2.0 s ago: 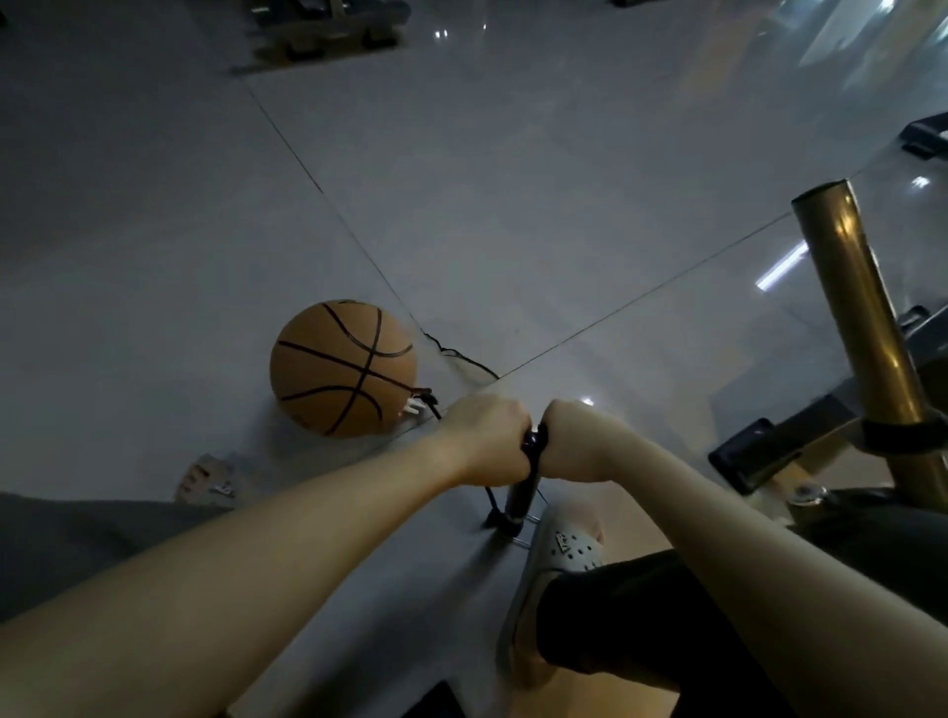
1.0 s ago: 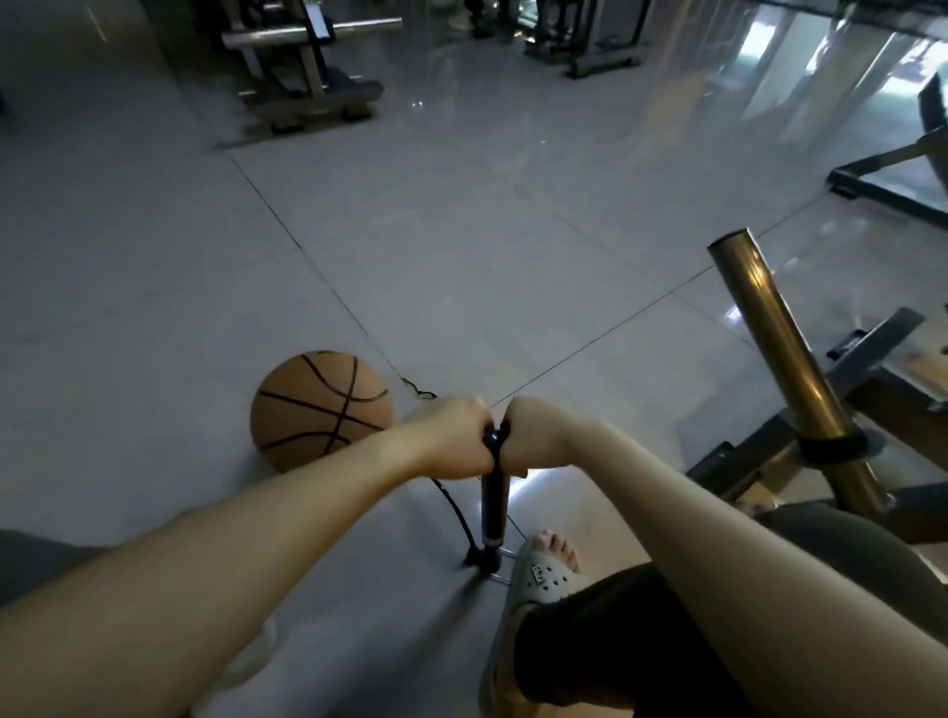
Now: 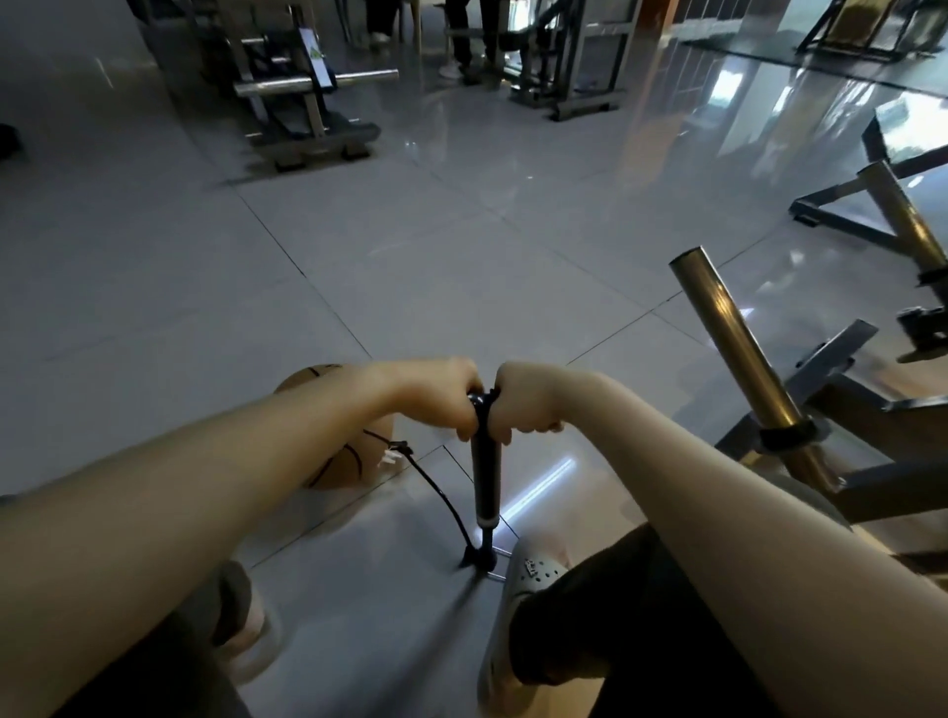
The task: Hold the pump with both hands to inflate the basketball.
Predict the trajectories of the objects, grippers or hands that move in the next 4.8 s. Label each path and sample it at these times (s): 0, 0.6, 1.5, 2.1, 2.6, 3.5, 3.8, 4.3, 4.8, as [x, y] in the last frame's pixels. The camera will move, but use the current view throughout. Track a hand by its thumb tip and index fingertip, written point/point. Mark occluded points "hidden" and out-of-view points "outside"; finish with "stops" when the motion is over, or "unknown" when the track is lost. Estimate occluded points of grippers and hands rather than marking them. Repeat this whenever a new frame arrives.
black hand pump with hose: [486, 471] [475, 526] [467, 492] [470, 499] [418, 478] [418, 478] [418, 478] [478, 515] [476, 496]
orange basketball: [341, 449] [341, 449] [341, 449] [318, 414] [321, 414] [314, 415] [320, 417] [315, 431] [315, 431]
left hand: [466, 433]/[469, 427] [470, 539]/[461, 533] [461, 484]/[451, 485] [371, 419]/[354, 395] [345, 427]/[291, 375] [327, 425]/[276, 382] [341, 424]/[285, 376] [473, 528]/[463, 496] [469, 475]/[463, 475]
right hand: [508, 435]/[512, 429] [494, 532]/[502, 524] [488, 481]/[492, 478] [475, 508]/[488, 467] [369, 415]/[387, 419] [340, 415]/[355, 402] [373, 444]/[397, 440] [507, 528]/[508, 504] [500, 485]/[486, 480]

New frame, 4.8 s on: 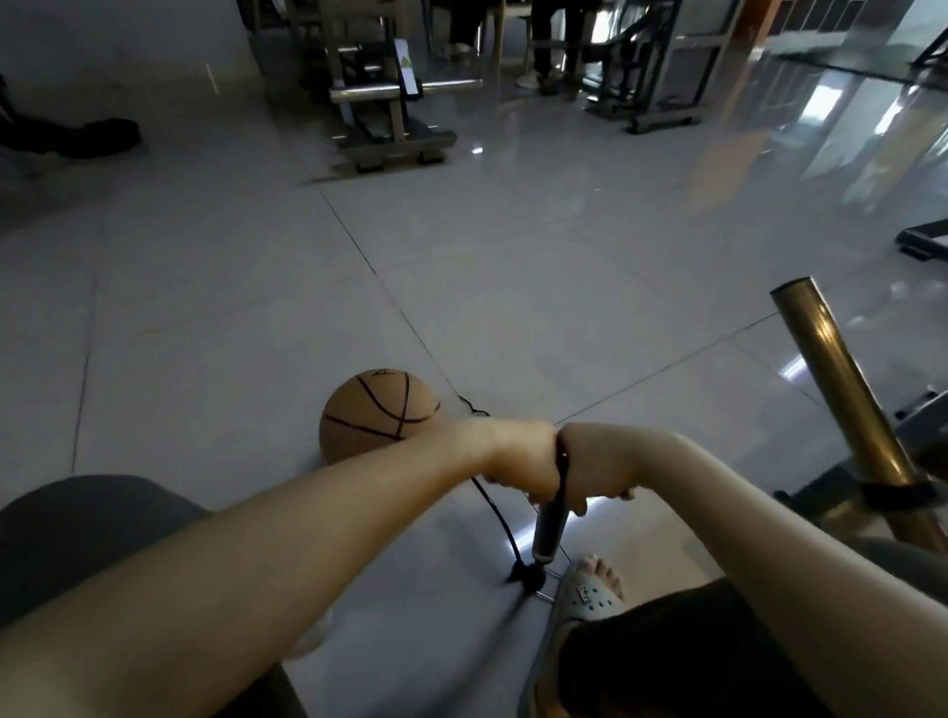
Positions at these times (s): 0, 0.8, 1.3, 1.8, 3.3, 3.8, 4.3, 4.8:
black hand pump with hose: [554, 515] [561, 517] [551, 527] [557, 534] [569, 465] [554, 518] [573, 490] [557, 503]
left hand: [543, 491]/[538, 490] [543, 487]/[549, 485] [550, 513]/[540, 502] [539, 521]/[539, 516] [543, 421]/[549, 421] [541, 501]/[539, 499] [546, 444]/[551, 445] [542, 475]/[537, 474]
right hand: [576, 506]/[559, 499] [557, 510]/[564, 494] [551, 529]/[557, 514] [544, 540]/[552, 520] [600, 439]/[596, 438] [564, 515]/[563, 514] [602, 460]/[597, 461] [573, 484]/[575, 485]

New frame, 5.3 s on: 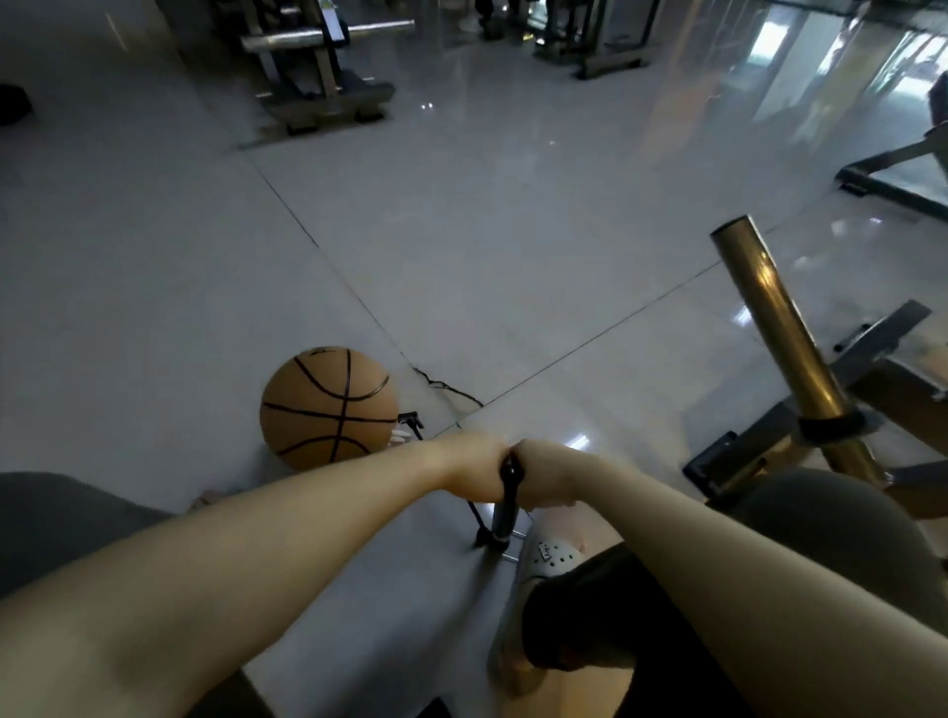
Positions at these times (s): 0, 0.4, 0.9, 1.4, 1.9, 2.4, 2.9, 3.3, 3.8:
black hand pump with hose: [507, 503] [506, 446] [500, 490] [512, 450] [507, 491] [500, 502] [494, 478] [506, 496] [501, 449]
left hand: [496, 481]/[490, 483] [483, 401]/[488, 404] [488, 469]/[484, 468] [485, 406]/[494, 398] [498, 463]/[499, 460] [488, 475]/[484, 481] [475, 442]/[477, 440] [491, 474]/[491, 474] [478, 416]/[473, 403]
right hand: [527, 493]/[527, 493] [537, 408]/[532, 405] [510, 473]/[512, 476] [542, 413]/[537, 410] [525, 476]/[526, 473] [534, 490]/[538, 489] [498, 469]/[505, 459] [512, 499]/[518, 488] [530, 416]/[541, 414]

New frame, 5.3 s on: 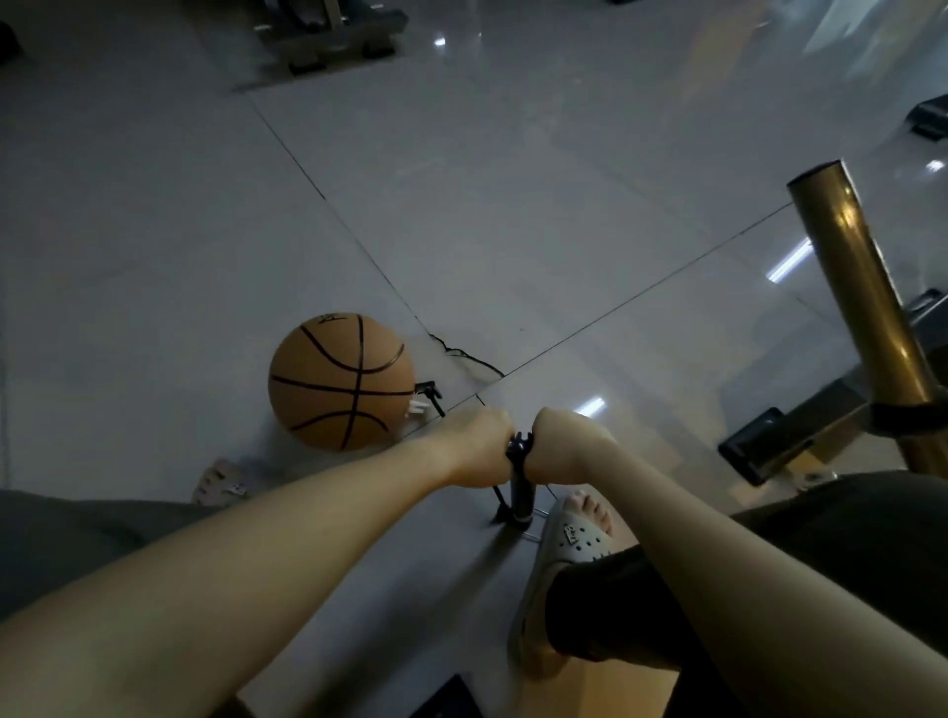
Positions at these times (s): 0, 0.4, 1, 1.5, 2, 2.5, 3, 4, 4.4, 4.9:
black hand pump with hose: [521, 483] [527, 429] [531, 489] [538, 429] [529, 481] [533, 465] [529, 468] [537, 468] [537, 465] [531, 486]
left hand: [494, 458]/[489, 463] [494, 389]/[486, 388] [514, 465]/[510, 470] [519, 386]/[513, 381] [508, 448]/[505, 452] [514, 434]/[510, 438] [509, 426]/[501, 426] [517, 428]/[506, 434] [525, 442]/[512, 410] [374, 364]/[298, 318]
right hand: [535, 464]/[544, 461] [552, 402]/[568, 393] [554, 468]/[569, 464] [581, 395]/[591, 386] [552, 458]/[564, 456] [574, 448]/[581, 449] [557, 433]/[569, 431] [567, 445]/[576, 445] [557, 444]/[574, 443] [457, 408]/[497, 402]

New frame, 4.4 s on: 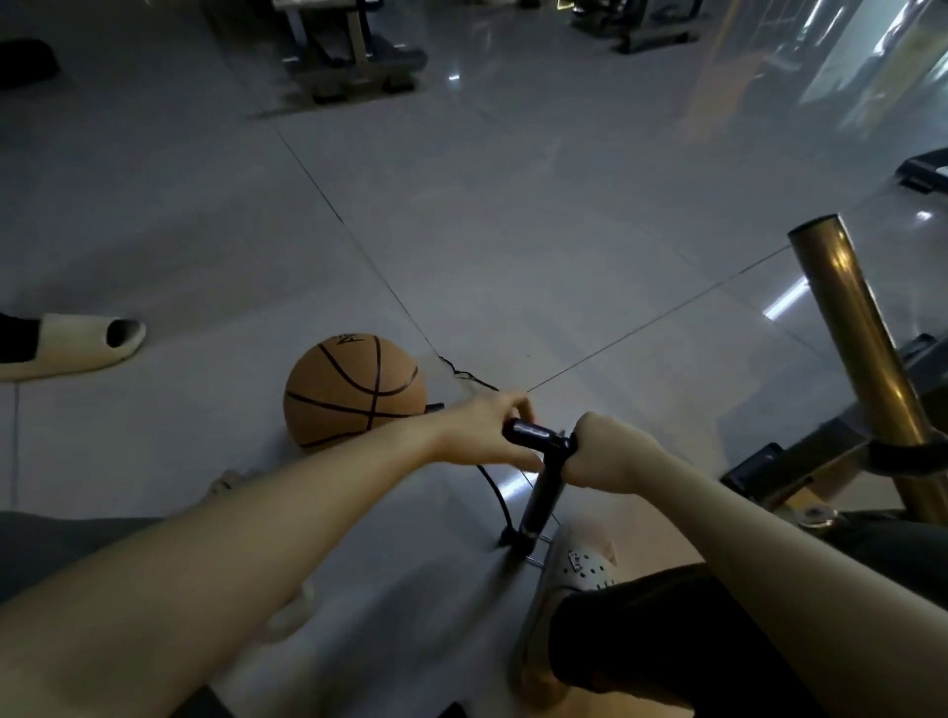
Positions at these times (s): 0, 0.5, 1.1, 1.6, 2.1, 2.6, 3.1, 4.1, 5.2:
black hand pump with hose: [545, 490] [539, 511] [539, 511] [539, 511] [539, 511] [539, 511] [539, 511] [551, 482] [545, 497]
orange basketball: [355, 395] [351, 391] [335, 382] [344, 389] [341, 390] [340, 390] [368, 406] [404, 374] [404, 374]
left hand: [540, 466]/[527, 435] [391, 384]/[319, 336] [338, 394]/[273, 360] [340, 390]/[288, 374] [333, 386]/[285, 373] [337, 381]/[285, 377] [366, 390]/[320, 395] [552, 479]/[542, 457] [564, 509]/[545, 483]
right hand: [570, 469]/[586, 469] [475, 430]/[512, 426] [414, 396]/[411, 403] [429, 398]/[422, 401] [427, 399]/[417, 399] [399, 361]/[400, 379] [404, 367]/[422, 394] [581, 464]/[582, 461] [566, 501]/[578, 500]

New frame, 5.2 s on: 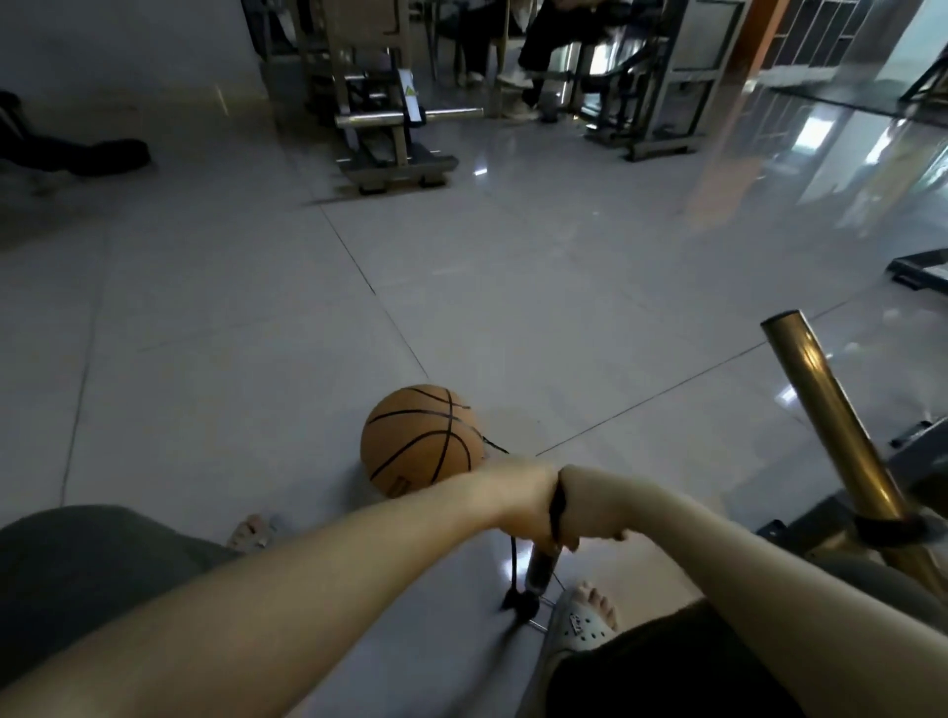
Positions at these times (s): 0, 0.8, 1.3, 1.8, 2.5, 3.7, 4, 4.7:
black hand pump with hose: [548, 551] [547, 575] [562, 516] [545, 573] [557, 532] [545, 562] [545, 572] [545, 559]
left hand: [562, 552]/[546, 529] [543, 544]/[535, 540] [580, 493]/[580, 471] [547, 546]/[537, 535] [579, 507]/[567, 483] [558, 536]/[544, 521] [547, 547]/[537, 537] [570, 536]/[548, 514]
right hand: [563, 544]/[575, 545] [549, 563]/[552, 552] [598, 486]/[594, 479] [556, 553]/[552, 548] [598, 501]/[593, 497] [569, 539]/[570, 532] [555, 559]/[556, 550] [578, 534]/[578, 534]

